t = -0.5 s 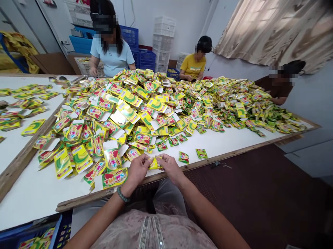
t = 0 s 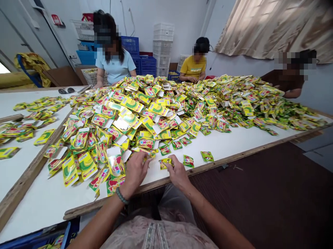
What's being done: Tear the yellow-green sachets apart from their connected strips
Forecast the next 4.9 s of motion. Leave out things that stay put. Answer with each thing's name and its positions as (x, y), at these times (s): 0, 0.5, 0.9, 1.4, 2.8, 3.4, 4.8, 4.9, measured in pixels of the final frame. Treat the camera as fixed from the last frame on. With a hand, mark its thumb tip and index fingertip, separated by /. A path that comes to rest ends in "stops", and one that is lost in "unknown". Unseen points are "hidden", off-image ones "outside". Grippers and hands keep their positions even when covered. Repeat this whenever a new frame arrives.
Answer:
yellow-green watermelon carton: (144, 164) (153, 167) (155, 167) (150, 176) (146, 176) (147, 183) hidden hidden
yellow sachet strip: (165, 163) (166, 162) (169, 156) (160, 160) (155, 161) hidden hidden hidden
left hand: (151, 159)/(150, 156) (148, 164)/(153, 163) (154, 167)/(154, 161) (157, 168)/(157, 162) (153, 169)/(155, 163) (155, 173)/(156, 169) unknown
right hand: (166, 162)/(166, 161) (166, 162)/(167, 165) (168, 156)/(170, 160) (160, 159)/(163, 158) (156, 164)/(156, 163) (159, 172)/(161, 175) (168, 149)/(166, 146) (173, 149)/(171, 144)

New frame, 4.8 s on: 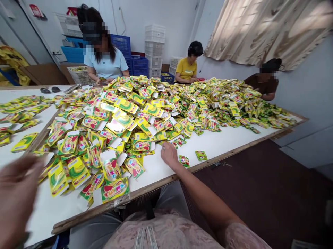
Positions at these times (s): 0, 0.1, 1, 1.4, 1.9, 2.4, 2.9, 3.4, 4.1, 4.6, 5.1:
yellow-green watermelon carton: (134, 167) (134, 167) (134, 167) (134, 167) (138, 168) (152, 164) (154, 175) (146, 177) (141, 180) (84, 179) hidden
yellow-green sachet strip: hidden hidden (170, 159) (158, 163) (163, 162) (167, 151) (162, 157) (153, 163) hidden hidden hidden
right hand: (164, 150)/(162, 147) (169, 150)/(167, 145) (169, 157)/(169, 156) (159, 162)/(160, 158) (164, 161)/(164, 160) (168, 153)/(168, 149) (160, 160)/(160, 158) (154, 165)/(155, 163) (152, 168)/(150, 174) (141, 164)/(139, 157) (161, 139)/(159, 134)

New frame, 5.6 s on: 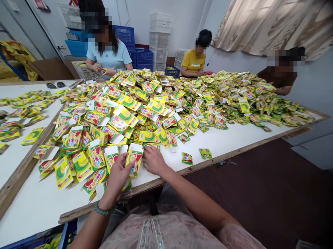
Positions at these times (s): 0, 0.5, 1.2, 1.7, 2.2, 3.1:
yellow-green watermelon carton: (134, 160) (136, 165) (147, 176) (156, 176) (150, 180) (144, 181)
green watermelon sachet: (187, 158) (187, 158) (187, 158) (189, 158) (164, 165) (156, 164)
left hand: (136, 159)/(131, 153) (137, 164)/(135, 159) (147, 170)/(148, 163) (159, 171)/(157, 161) (154, 173)/(154, 163) (148, 176)/(149, 164)
right hand: (143, 159)/(141, 153) (151, 156)/(151, 151) (154, 160)/(156, 161) (191, 159)/(193, 156) (161, 164)/(161, 161) (155, 169)/(153, 163)

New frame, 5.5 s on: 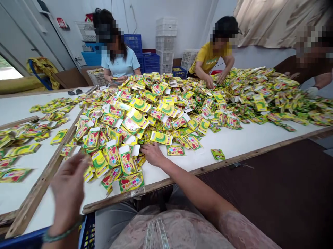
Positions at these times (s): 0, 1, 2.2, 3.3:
yellow-green watermelon carton: hidden (162, 138) (163, 138) (164, 161)
green sachet bunch: hidden (169, 161) (178, 156) (165, 155)
right hand: (147, 154)/(140, 150) (169, 161)/(170, 158) (177, 157)/(176, 153) (166, 157)/(164, 154)

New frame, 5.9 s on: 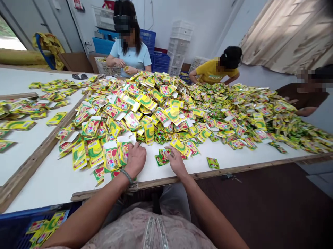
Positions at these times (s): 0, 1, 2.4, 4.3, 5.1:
yellow-green watermelon carton: (125, 150) (125, 150) (146, 169) hidden hidden
green sachet strip: (163, 156) (155, 167) (157, 154) hidden hidden
right hand: (166, 152)/(165, 149) (153, 167)/(155, 167) (156, 152)/(160, 151) (168, 142)/(166, 136) (165, 147)/(167, 150)

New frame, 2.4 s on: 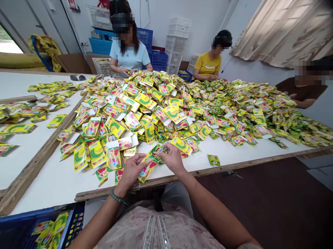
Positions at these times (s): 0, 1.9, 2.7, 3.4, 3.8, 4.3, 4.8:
yellow-green watermelon carton: hidden hidden hidden hidden hidden (131, 157) (143, 166)
yellow sachet strip: hidden hidden (159, 148) (156, 162) (154, 163) (162, 155) (162, 156)
left hand: (151, 162)/(149, 157) (110, 147)/(106, 145) (153, 149)/(151, 152) (157, 160)/(153, 158) (141, 169)/(141, 160) (133, 156)/(132, 150) (146, 166)/(145, 159)
right hand: (156, 151)/(160, 150) (168, 140)/(166, 135) (165, 146)/(167, 148) (160, 155)/(155, 153) (153, 165)/(159, 165) (162, 157)/(164, 156) (159, 159)/(158, 155)

